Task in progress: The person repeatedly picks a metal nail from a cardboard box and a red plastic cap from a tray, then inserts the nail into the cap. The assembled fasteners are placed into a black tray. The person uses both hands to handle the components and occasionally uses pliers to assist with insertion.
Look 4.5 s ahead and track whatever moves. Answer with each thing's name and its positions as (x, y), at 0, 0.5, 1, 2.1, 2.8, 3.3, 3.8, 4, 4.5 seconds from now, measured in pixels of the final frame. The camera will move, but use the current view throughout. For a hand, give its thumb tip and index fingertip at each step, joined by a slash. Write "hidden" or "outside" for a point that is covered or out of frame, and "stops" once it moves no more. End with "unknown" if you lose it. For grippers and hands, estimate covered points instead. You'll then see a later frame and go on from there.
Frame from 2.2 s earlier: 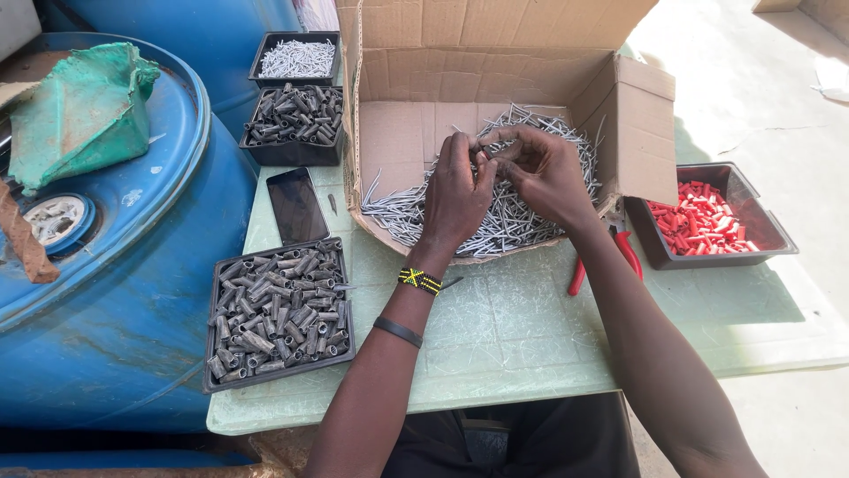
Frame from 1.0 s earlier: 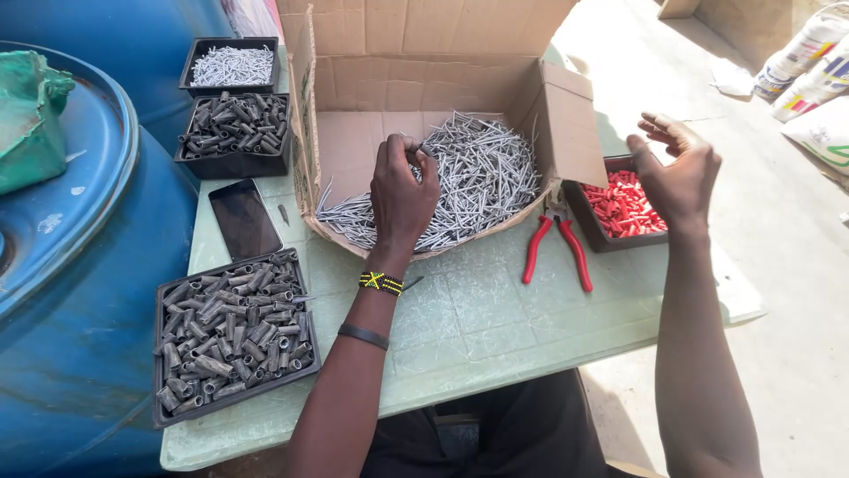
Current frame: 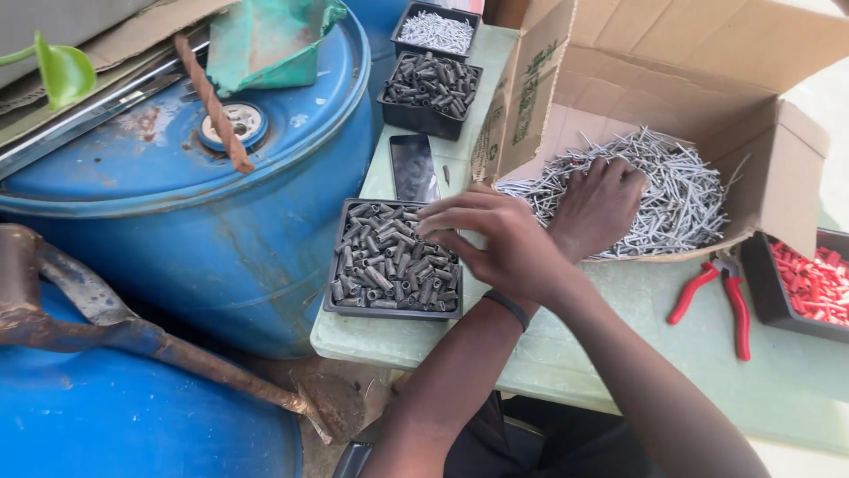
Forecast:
left hand: (638, 192)/(635, 192) (634, 192)/(633, 193) (663, 208)/(658, 202) (562, 243)/(580, 217) (534, 199)/(569, 164) (625, 196)/(629, 194) (624, 200)/(629, 199) (618, 202)/(634, 195) (642, 205)/(626, 209)
right hand: (433, 237)/(422, 233) (384, 201)/(378, 200) (557, 166)/(552, 173) (551, 190)/(546, 190) (514, 243)/(500, 236) (374, 212)/(368, 212) (358, 202)/(333, 210) (425, 209)/(397, 222) (567, 171)/(559, 152)

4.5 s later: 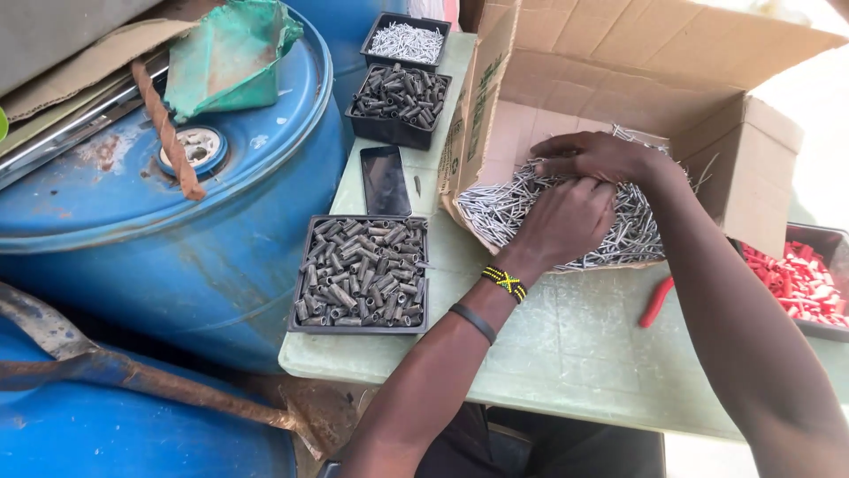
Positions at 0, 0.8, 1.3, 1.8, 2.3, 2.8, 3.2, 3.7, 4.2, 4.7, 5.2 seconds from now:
small red plastic cap: hidden hidden hidden hidden hidden hidden hidden hidden (581, 124) (817, 278) hidden
left hand: (613, 206)/(599, 211) (633, 231)/(614, 235) (629, 237)/(622, 237) (628, 231)/(618, 235) (629, 227)/(613, 236) (629, 231)/(609, 241) (623, 230)/(602, 244) (621, 231)/(599, 244) (628, 235)/(612, 246) (626, 237)/(614, 243) (633, 199)/(626, 206)
right hand: (539, 174)/(532, 156) (602, 129)/(608, 125) (644, 117)/(651, 107) (615, 136)/(606, 126) (570, 156)/(569, 143) (579, 104)/(572, 95) (544, 165)/(541, 161) (535, 172)/(541, 164) (588, 132)/(592, 126) (818, 275)/(825, 281) (679, 222)/(673, 170)

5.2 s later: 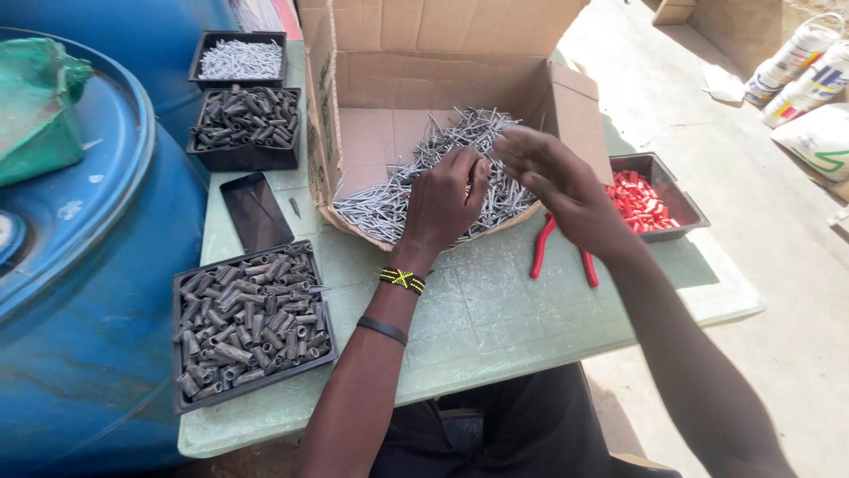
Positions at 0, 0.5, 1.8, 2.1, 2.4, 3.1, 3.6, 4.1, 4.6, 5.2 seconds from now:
small red plastic cap: hidden hidden (451, 144) (453, 142) (455, 143) (457, 147) (455, 154) (446, 180) hidden hidden
short dark grey tube: hidden hidden hidden hidden hidden hidden hidden (451, 146) (462, 130) (295, 284)
left hand: (485, 166)/(482, 173) (457, 142)/(453, 150) (438, 138)/(450, 159) (442, 140)/(453, 161) (439, 140)/(454, 162) (447, 139)/(463, 148) (444, 143)/(462, 149) (441, 138)/(455, 144) (448, 143)/(467, 152) (465, 156)/(480, 164)
right hand: (522, 178)/(505, 132) (451, 140)/(434, 110) (449, 149)/(447, 133) (450, 152)/(449, 134) (452, 150)/(453, 132) (456, 156)/(457, 129) (453, 160)/(456, 133) (450, 155)/(450, 133) (457, 143)/(462, 121) (301, 283)/(291, 278)

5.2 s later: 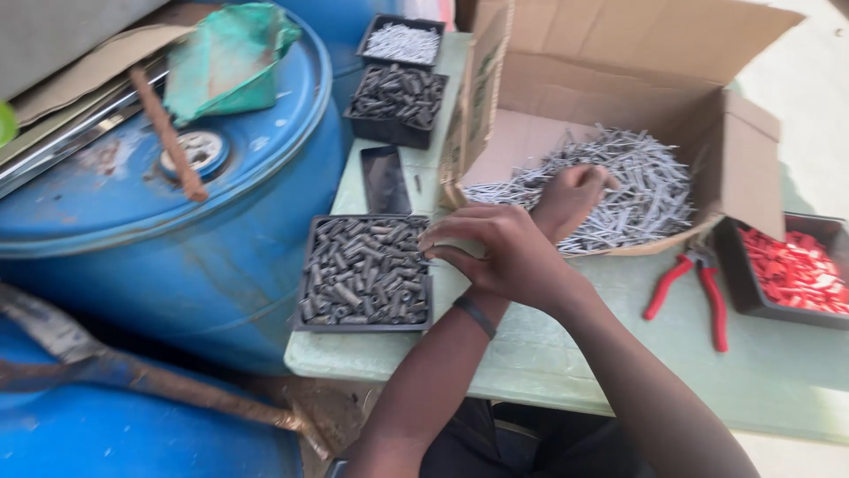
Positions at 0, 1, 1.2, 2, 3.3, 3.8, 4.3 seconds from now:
left hand: (604, 171)/(617, 184) (575, 174)/(591, 158) (547, 168)/(557, 146) (558, 178)/(581, 161) (608, 224)/(603, 230) stops
right hand: (432, 250)/(426, 243) (447, 222)/(437, 218) (575, 188)/(571, 172) (708, 212)/(710, 196) (549, 158)/(549, 146) (522, 191)/(514, 174) (530, 160)/(518, 158)

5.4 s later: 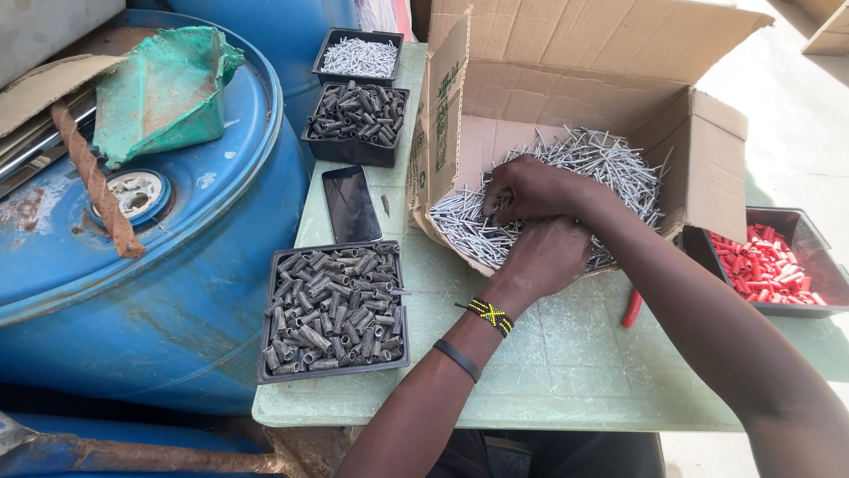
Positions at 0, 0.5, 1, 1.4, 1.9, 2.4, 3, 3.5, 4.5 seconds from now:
left hand: (584, 245)/(575, 251) (583, 246)/(574, 252) (582, 245)/(576, 251) (589, 241)/(583, 238) (587, 243)/(578, 253) (587, 240)/(574, 254) (599, 235)/(601, 218) (599, 216)/(580, 187) (560, 142)/(568, 116)
right hand: (495, 227)/(486, 212) (490, 208)/(488, 206) (479, 217)/(489, 207) (476, 185)/(494, 202) (483, 228)/(478, 216) (495, 227)/(487, 216) (551, 148)/(549, 134) (586, 140)/(590, 125) (581, 140)/(575, 134)

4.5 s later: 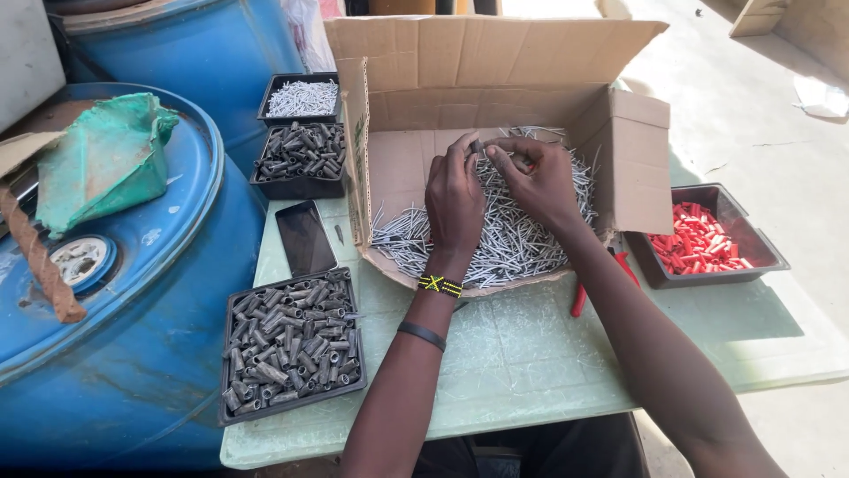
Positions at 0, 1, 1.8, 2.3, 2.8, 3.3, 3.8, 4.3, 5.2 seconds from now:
left hand: (473, 156)/(474, 132) (505, 180)/(507, 171) (500, 179)/(497, 188) (496, 171)/(500, 176) (512, 195)/(507, 201) (512, 186)/(506, 196) (509, 179)/(501, 194) (501, 167)/(502, 183) (490, 155)/(482, 150)
right hand: (494, 151)/(488, 146) (429, 222)/(432, 215) (491, 213)/(444, 194) (648, 168)/(628, 200) (354, 357)/(349, 355) (293, 281)/(276, 298) (603, 223)/(574, 250) (623, 238)/(580, 200) (503, 160)/(501, 147)

